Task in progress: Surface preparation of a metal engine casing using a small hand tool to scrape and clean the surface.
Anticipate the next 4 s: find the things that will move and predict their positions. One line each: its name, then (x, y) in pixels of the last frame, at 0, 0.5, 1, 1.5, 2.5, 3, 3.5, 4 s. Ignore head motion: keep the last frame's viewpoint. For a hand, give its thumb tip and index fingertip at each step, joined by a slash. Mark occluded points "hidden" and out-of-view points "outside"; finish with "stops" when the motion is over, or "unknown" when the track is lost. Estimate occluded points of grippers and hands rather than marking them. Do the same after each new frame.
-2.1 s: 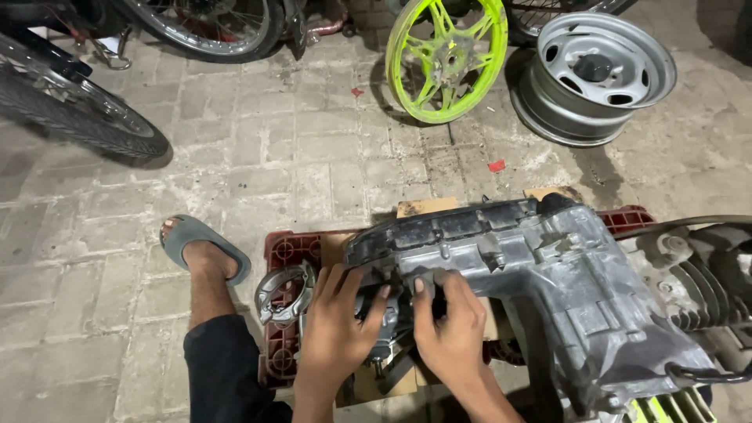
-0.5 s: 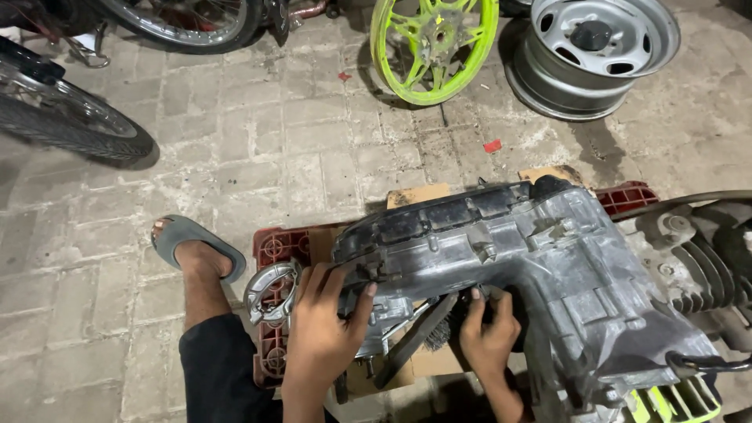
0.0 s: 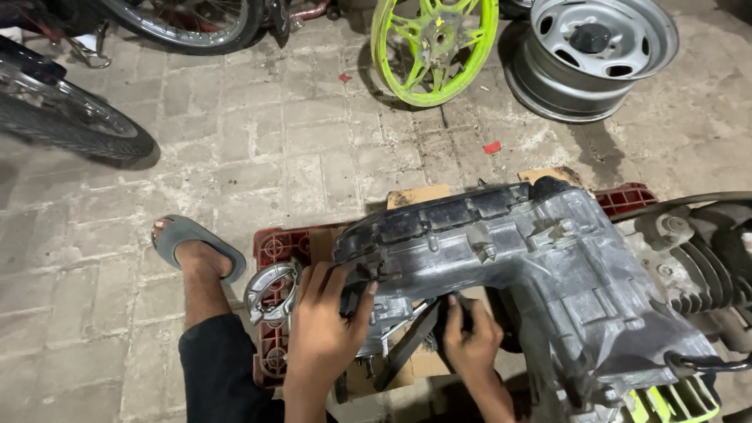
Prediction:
small dark piece of sandpaper: (461, 308) (460, 308) (472, 303) (468, 306) (482, 311) (440, 353) (438, 328) (457, 315)
right hand: (459, 306)/(457, 302) (457, 309)/(458, 298) (467, 307)/(468, 297) (462, 309)/(463, 297) (474, 318)/(481, 307) (431, 363)/(433, 347) (419, 342)/(422, 330) (450, 331)/(449, 314)

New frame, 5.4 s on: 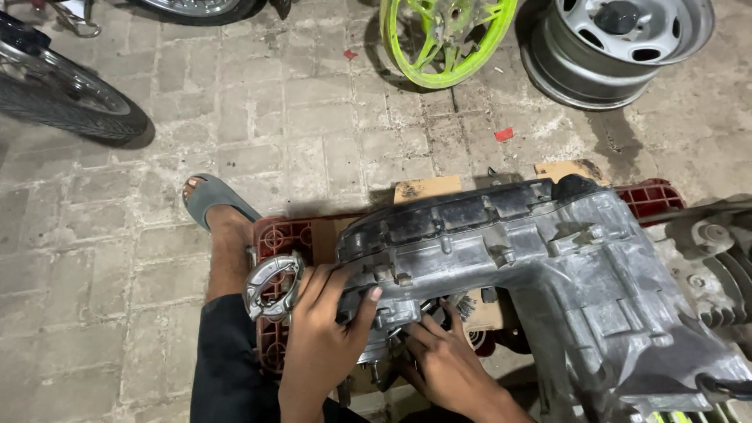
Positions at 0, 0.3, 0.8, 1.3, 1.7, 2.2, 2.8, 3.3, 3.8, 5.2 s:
thin metal scraping tool: (421, 315) (419, 316) (469, 282) (549, 227) (657, 152) (605, 135) (581, 178) (597, 149) (624, 155) (596, 168)
small dark piece of sandpaper: hidden hidden hidden hidden hidden (579, 135) (556, 169) (570, 171) (583, 173) (574, 203)
left hand: (374, 295)/(361, 275) (373, 296)/(362, 274) (376, 294)/(365, 273) (374, 295)/(358, 270) (397, 286)/(373, 257) (470, 287)/(474, 236) (469, 289)/(471, 239) (473, 286)/(472, 238) (471, 288)/(471, 239) (487, 177)/(460, 191)

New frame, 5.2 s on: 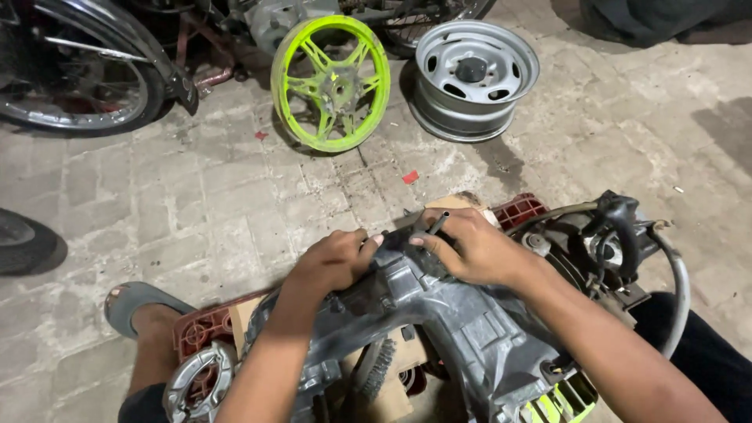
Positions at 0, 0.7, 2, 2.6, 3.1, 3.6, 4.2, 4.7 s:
thin metal scraping tool: (436, 226) (422, 194) (433, 257) (438, 236) (461, 219) (524, 216) (547, 277) (512, 326)
small dark piece of sandpaper: (430, 256) (422, 242) hidden (421, 263) (440, 255) (486, 243) (480, 272) (441, 282)
right hand: (421, 239)/(425, 242) (408, 209)/(422, 224) (413, 257)/(422, 260) (415, 241)/(426, 254) (444, 234)/(452, 250) (491, 230)/(499, 245) (504, 272)/(503, 299) (483, 322)/(471, 307)

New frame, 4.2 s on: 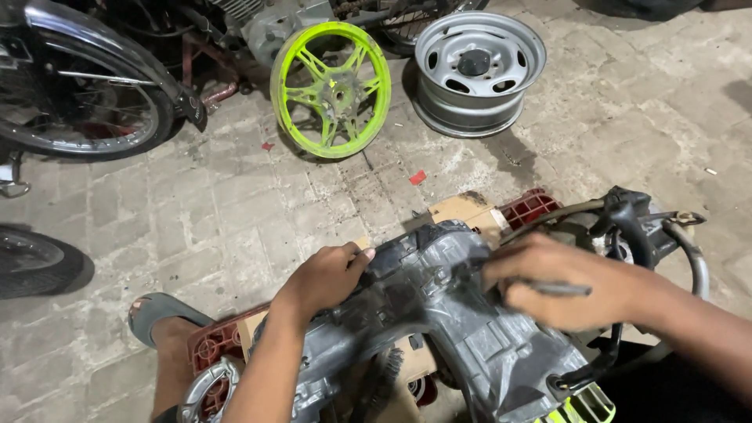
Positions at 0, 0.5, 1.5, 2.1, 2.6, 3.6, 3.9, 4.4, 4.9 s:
thin metal scraping tool: (550, 288) (517, 338) (504, 365) (511, 349) (485, 376) hidden hidden hidden hidden
small dark piece of sandpaper: (479, 284) (442, 293) (439, 304) (439, 302) (436, 304) (445, 301) (461, 303) (451, 301) (464, 301)
right hand: (503, 285)/(506, 311) (486, 335)/(474, 319) (454, 340)/(464, 335) (472, 336)/(463, 324) (442, 338)/(447, 333) (445, 346)/(443, 323) (458, 342)/(451, 311) (453, 332)/(449, 322) (458, 338)/(442, 322)

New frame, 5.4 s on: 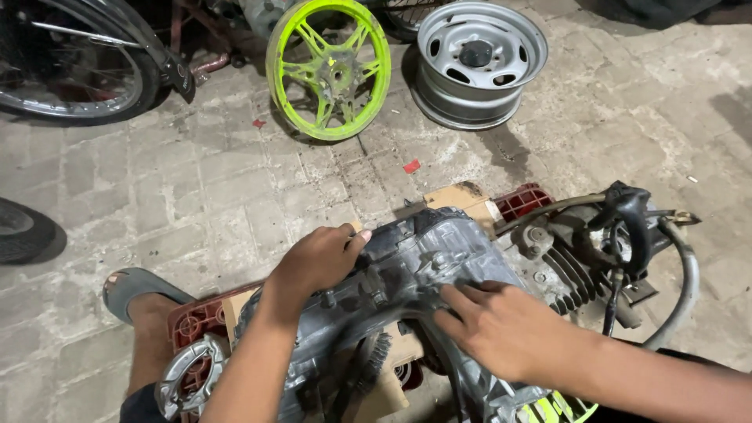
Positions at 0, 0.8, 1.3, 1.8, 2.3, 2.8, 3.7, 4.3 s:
thin metal scraping tool: hidden hidden hidden (538, 349) (534, 319) (541, 260) (552, 247) (546, 243)
small dark piece of sandpaper: (463, 287) (455, 284) (450, 285) (441, 282) (447, 274) (472, 247) (481, 255) (484, 241)
right hand: (460, 329)/(449, 309) (460, 325)/(437, 305) (452, 333)/(437, 311) (468, 300)/(474, 303) (488, 294)/(478, 297) (493, 254)/(494, 280) (489, 251)/(497, 279) (498, 244)/(505, 266)

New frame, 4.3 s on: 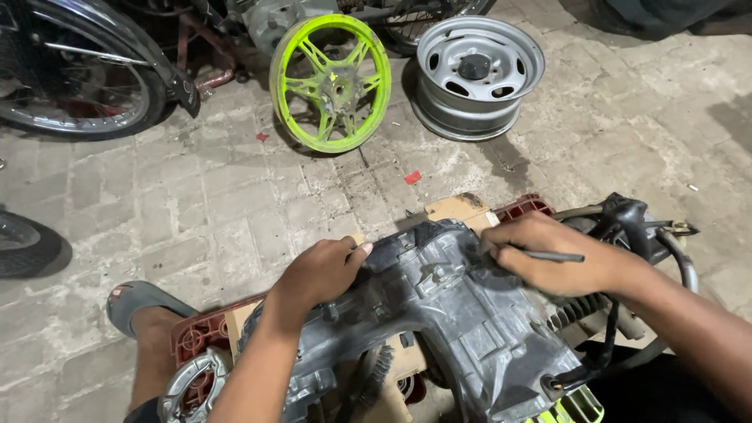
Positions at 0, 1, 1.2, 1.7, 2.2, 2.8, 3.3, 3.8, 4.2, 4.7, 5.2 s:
thin metal scraping tool: (546, 255) (548, 269) (560, 254) (526, 281) (513, 277) (546, 303) (542, 321) (569, 319) (532, 311) (551, 323) (588, 323)
small dark piece of sandpaper: (486, 254) (505, 271) (505, 260) (486, 278) (483, 274) (501, 297) (501, 293) (524, 318) (490, 286) (502, 297) (525, 319)
right hand: (500, 257)/(507, 278) (522, 294)/(515, 296) (521, 276)/(512, 279) (510, 308)/(507, 316) (498, 293)/(503, 288) (524, 317)/(517, 324) (523, 333)/(515, 336) (547, 342)/(553, 357) (503, 321)/(510, 313) (539, 332)/(519, 344) (562, 345)/(564, 364)

